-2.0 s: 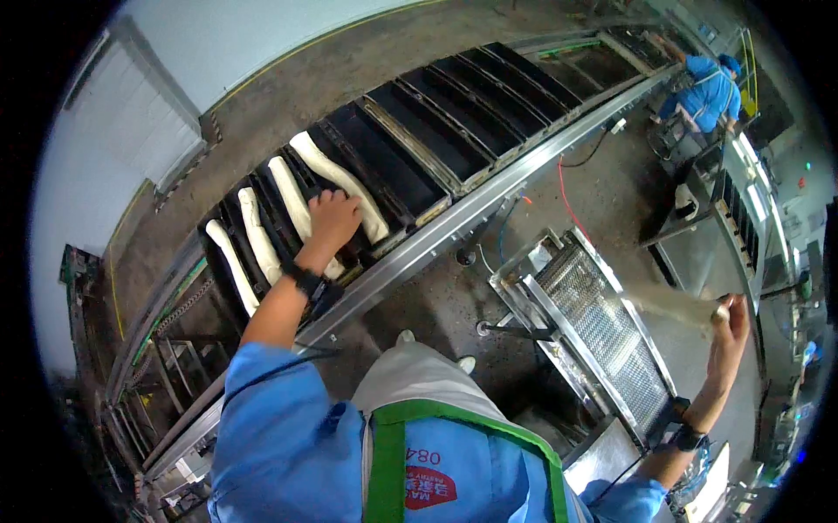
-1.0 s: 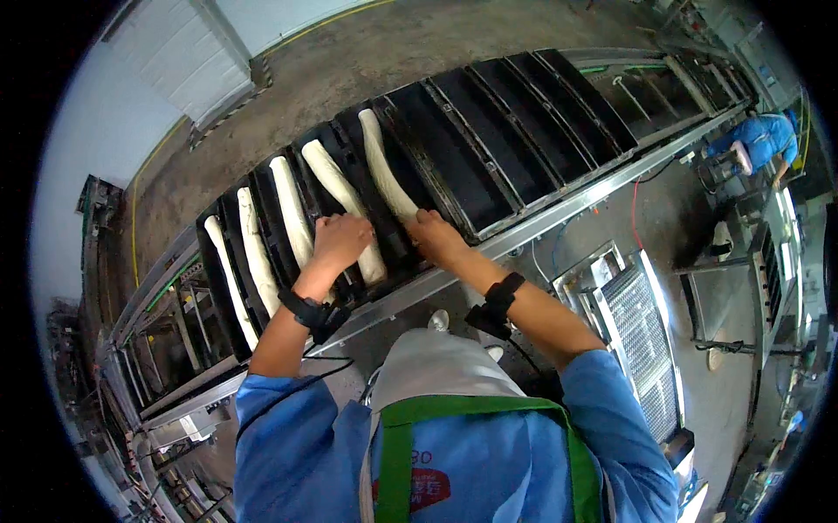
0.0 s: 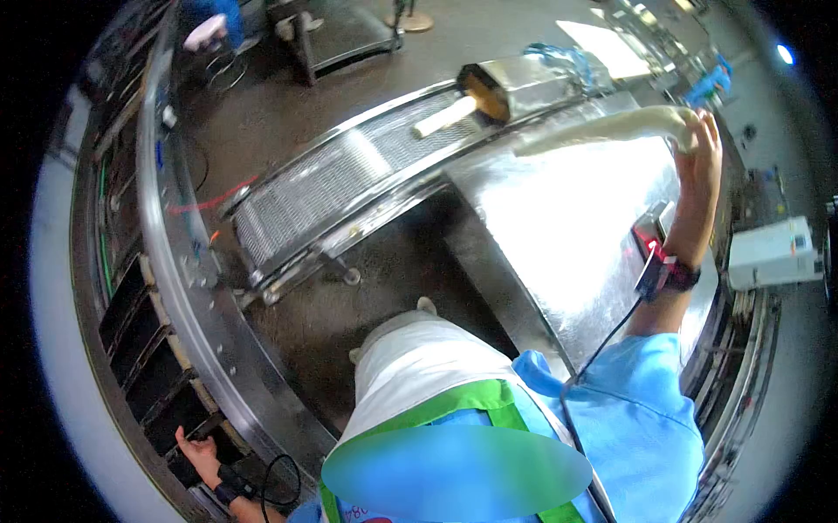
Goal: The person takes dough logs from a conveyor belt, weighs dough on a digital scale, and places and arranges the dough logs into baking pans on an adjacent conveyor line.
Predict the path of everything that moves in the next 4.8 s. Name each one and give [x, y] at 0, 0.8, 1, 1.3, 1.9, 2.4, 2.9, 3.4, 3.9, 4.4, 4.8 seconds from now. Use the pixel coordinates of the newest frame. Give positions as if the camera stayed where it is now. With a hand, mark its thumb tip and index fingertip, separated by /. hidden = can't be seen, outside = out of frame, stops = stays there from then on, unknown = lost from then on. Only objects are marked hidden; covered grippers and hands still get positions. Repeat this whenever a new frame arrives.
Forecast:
pale dough log: [615, 127] [691, 164] [658, 188] [687, 166] [652, 156] stops
pale dough log: [445, 118] [471, 95] [458, 99] [435, 108] [453, 45] [495, 134] [673, 213] [696, 229] [700, 234] [696, 232] [692, 187]
pale dough log: hidden hidden hidden hidden [496, 79] [496, 79] [444, 110] [441, 119] [590, 152] [559, 207] [551, 193]
left hand: [199, 434]/[188, 426] [394, 150]/[386, 127] [386, 155]/[379, 131] [373, 159]/[366, 137] [414, 70]/[410, 65] [455, 109]/[477, 122] [407, 133]/[396, 109] [424, 137]/[421, 130] [615, 133]/[591, 106] [560, 187]/[576, 179] [604, 200]/[601, 205]
right hand: [684, 114]/[683, 112] [732, 143]/[734, 147] [713, 139]/[715, 142] [741, 133]/[742, 137] [495, 143]/[499, 100] [476, 183]/[487, 148] [664, 227]/[658, 213] [692, 239]/[699, 233] [724, 250]/[726, 242] [693, 247]/[703, 244] [695, 200]/[687, 197]

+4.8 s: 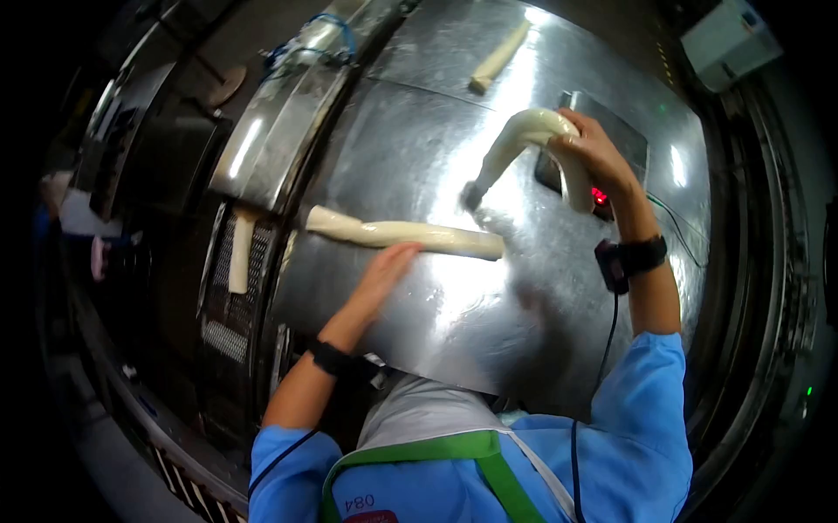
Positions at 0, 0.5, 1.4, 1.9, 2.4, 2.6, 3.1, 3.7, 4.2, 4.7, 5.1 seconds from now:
pale dough log: [530, 131] [345, 275] [399, 250] [418, 257] [548, 141] [535, 85] [504, 94] stops
pale dough log: [406, 234] [406, 234] [406, 234] [406, 234] [406, 234] [406, 234] [406, 234] [406, 234] [406, 234] [235, 328] [142, 391]
pale dough log: [241, 254] [241, 254] [236, 294] [247, 319] [370, 251] [374, 245] [381, 239] [377, 237] [368, 242] [225, 350] [149, 423]
pale dough log: hidden hidden hidden [218, 248] [218, 248] [218, 248] [216, 270] [205, 335] [141, 456] [178, 450] [188, 457]
left hand: [411, 254]/[422, 249] [305, 238]/[309, 236] [230, 343]/[213, 334] [242, 351]/[240, 331] [402, 308]/[395, 288] [403, 295]/[393, 273] [242, 279]/[227, 265] [217, 338]/[225, 325] [138, 451]/[134, 444] [170, 433]/[173, 435] [196, 455]/[192, 453]
right hand: [555, 140]/[544, 133] [430, 338]/[418, 311] [389, 282]/[363, 258] [325, 270]/[332, 257] [496, 1]/[504, 14] [518, 0]/[531, 2] [409, 269]/[404, 239] [427, 275]/[410, 249] [405, 302]/[406, 263] [263, 325]/[274, 297] [137, 424]/[135, 395]

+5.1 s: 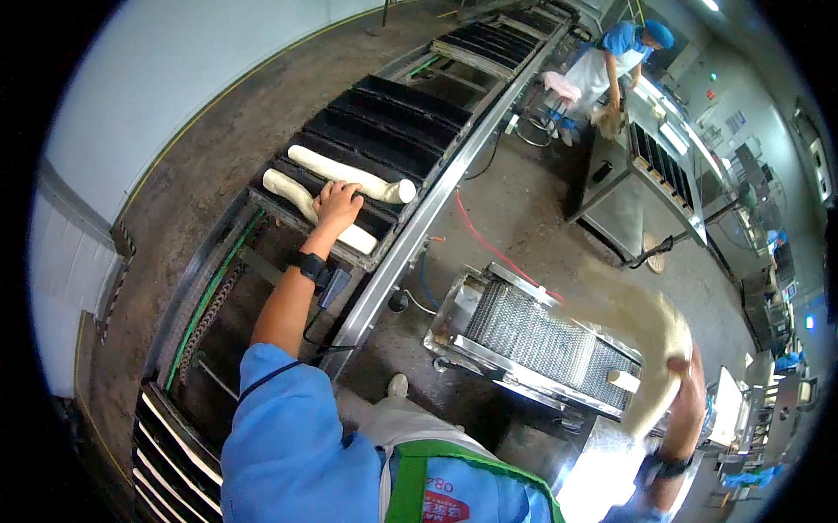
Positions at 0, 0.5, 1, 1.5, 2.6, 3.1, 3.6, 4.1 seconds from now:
pale dough log: [648, 320] [381, 147] [348, 168] stops
pale dough log: [628, 327] [351, 185] [351, 185] [336, 218] outside stops
pale dough log: [351, 175] [327, 208] [308, 236] stops
pale dough log: [623, 380] [616, 378] [607, 374] [641, 320] [592, 454] stops
pale dough log: hidden hidden hidden hidden [642, 382] [642, 382] [645, 372] [617, 356]
left hand: [357, 200]/[357, 187] [332, 212]/[321, 200] [324, 209]/[327, 193] [336, 226]/[312, 211] [305, 251]/[288, 253] [518, 249]/[511, 235] [599, 358]/[603, 345] [577, 354]/[588, 342]
right hand: [678, 357]/[673, 339] [404, 173]/[409, 142] [584, 374]/[586, 349] [649, 312]/[658, 292] [505, 303]/[501, 294] [577, 385]/[577, 378] [615, 421]/[616, 414] [626, 367]/[629, 356]

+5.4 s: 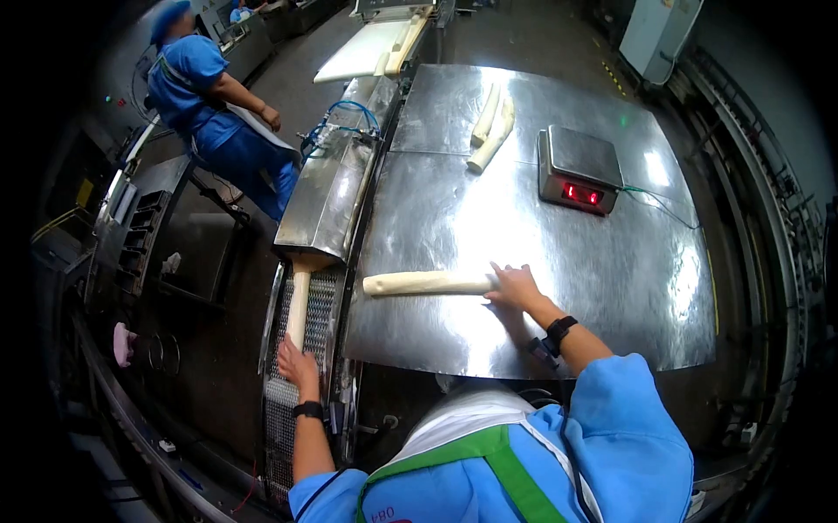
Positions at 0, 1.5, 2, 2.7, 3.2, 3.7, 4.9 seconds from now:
pale dough log: [432, 282] [434, 264] [434, 264] [434, 264] [425, 263] [422, 245] outside
pale dough log: [299, 310] [420, 292] [423, 295] [424, 286] [422, 288] [424, 264] outside
pale dough log: hidden [299, 301] [299, 301] [299, 301] [286, 353] [245, 455] outside
left hand: [302, 353]/[283, 334] [387, 356]/[381, 336] [382, 364]/[375, 343] [348, 354]/[343, 336] [299, 394]/[286, 391] [244, 464]/[249, 446] outside
right hand: [488, 298]/[491, 263] [456, 297]/[460, 278] [418, 308]/[405, 288] [425, 293]/[424, 270] [473, 295]/[469, 275] [481, 276]/[462, 259] outside

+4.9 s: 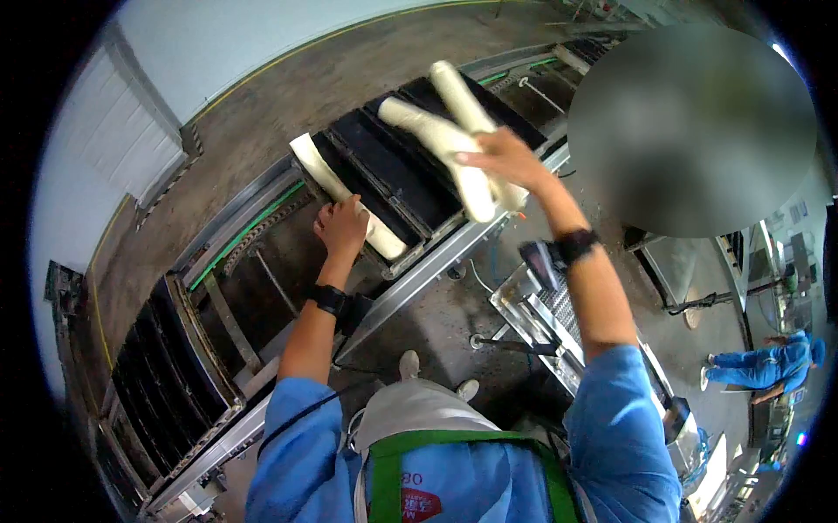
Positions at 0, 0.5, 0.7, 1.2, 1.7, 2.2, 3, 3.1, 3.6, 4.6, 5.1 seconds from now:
pale dough log: [474, 124] [408, 149] [419, 158] [415, 155] [415, 155] [415, 155] [415, 155] [415, 155] [415, 155] [376, 162] [393, 142]
pale dough log: [445, 144] [379, 188] stops
pale dough log: [344, 195] [348, 205] [360, 205] [384, 228] [370, 210] [365, 206] [374, 212] [367, 212] [340, 202] [284, 187] [306, 192]
pale dough log: [637, 400] [637, 400] [637, 400] [625, 361] [538, 252] [419, 136] stops
pale dough log: hidden hidden hidden hidden hidden hidden [685, 332] [702, 275] [480, 109] [394, 152] [394, 152]
left hand: [363, 215]/[357, 200] [367, 221]/[362, 217] [355, 217]/[354, 211] [359, 214]/[357, 208] [385, 226]/[380, 224] [372, 227]/[367, 225] [373, 230]/[368, 229] [368, 232]/[364, 230] [354, 238]/[351, 237] [323, 245]/[318, 236] [305, 251]/[304, 236]
right hand: [462, 160]/[476, 152] [453, 190]/[444, 177] [459, 203]/[454, 188] [605, 334]/[607, 318] [745, 210]/[742, 190] [567, 243]/[572, 222] [708, 311]/[712, 304] [749, 267]/[744, 259] [536, 134]/[544, 130] [346, 142]/[351, 135] [431, 217]/[419, 194]

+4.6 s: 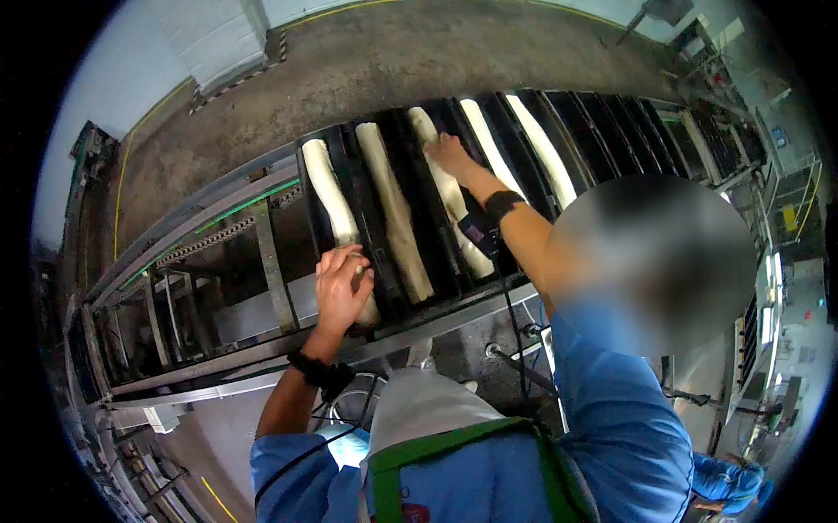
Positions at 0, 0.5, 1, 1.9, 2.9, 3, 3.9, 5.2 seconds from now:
pale dough log: [448, 190] [468, 201] [505, 315] hidden hidden hidden hidden hidden
pale dough log: [340, 225] [362, 233] [468, 343] hidden hidden hidden hidden hidden
pale dough log: hidden hidden [640, 464] [663, 455] [739, 372] [755, 339] [677, 191] [645, 169]
left hand: [366, 273]/[363, 264] [346, 267]/[350, 254] [578, 340]/[589, 332] [587, 365]/[591, 360] [607, 289]/[613, 280] [606, 278]/[611, 269] [621, 279]/[627, 271] [637, 180]/[635, 166]
right hand: [425, 157]/[433, 149] [477, 279]/[475, 252] [614, 402]/[626, 389] [645, 404]/[662, 395] [727, 356]/[731, 352] [752, 319]/[755, 315] [630, 372]/[640, 357] [676, 315]/[685, 304]

